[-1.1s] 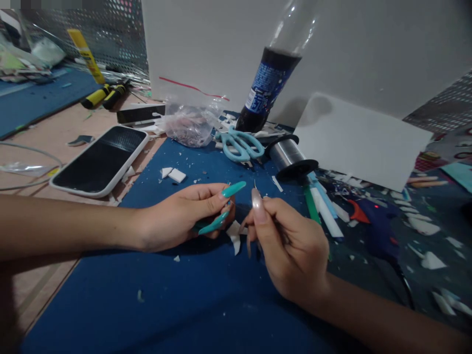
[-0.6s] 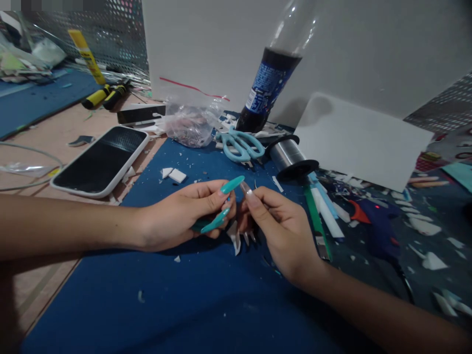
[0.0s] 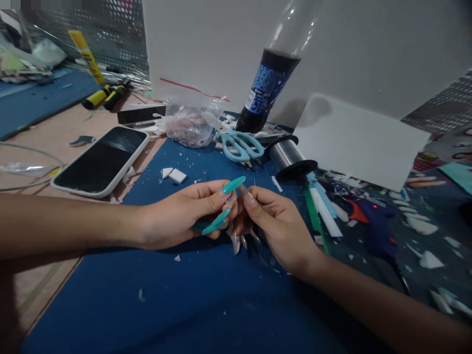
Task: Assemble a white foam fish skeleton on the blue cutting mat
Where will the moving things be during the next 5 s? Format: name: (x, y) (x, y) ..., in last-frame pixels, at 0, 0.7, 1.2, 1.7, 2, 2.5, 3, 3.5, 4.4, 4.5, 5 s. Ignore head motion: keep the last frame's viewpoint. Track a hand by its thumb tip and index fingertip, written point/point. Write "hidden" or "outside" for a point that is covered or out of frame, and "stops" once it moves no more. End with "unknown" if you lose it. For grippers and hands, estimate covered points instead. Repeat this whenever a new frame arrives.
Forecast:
left hand: (235, 192)/(230, 210) (234, 190)/(227, 209) (237, 189)/(224, 210) (235, 188)/(224, 211) (232, 188)/(223, 209) (232, 185)/(226, 204) (239, 192)/(229, 211) (228, 179)/(222, 201) (228, 180)/(220, 198) (228, 179)/(220, 198) (236, 187)/(223, 207)
right hand: (240, 193)/(244, 218) (267, 182)/(256, 207) (259, 201)/(247, 215) (260, 199)/(248, 216) (256, 198)/(245, 216) (244, 198)/(238, 220) (245, 189)/(242, 213) (261, 189)/(248, 211) (253, 189)/(244, 212) (252, 191)/(243, 214) (241, 190)/(238, 218)

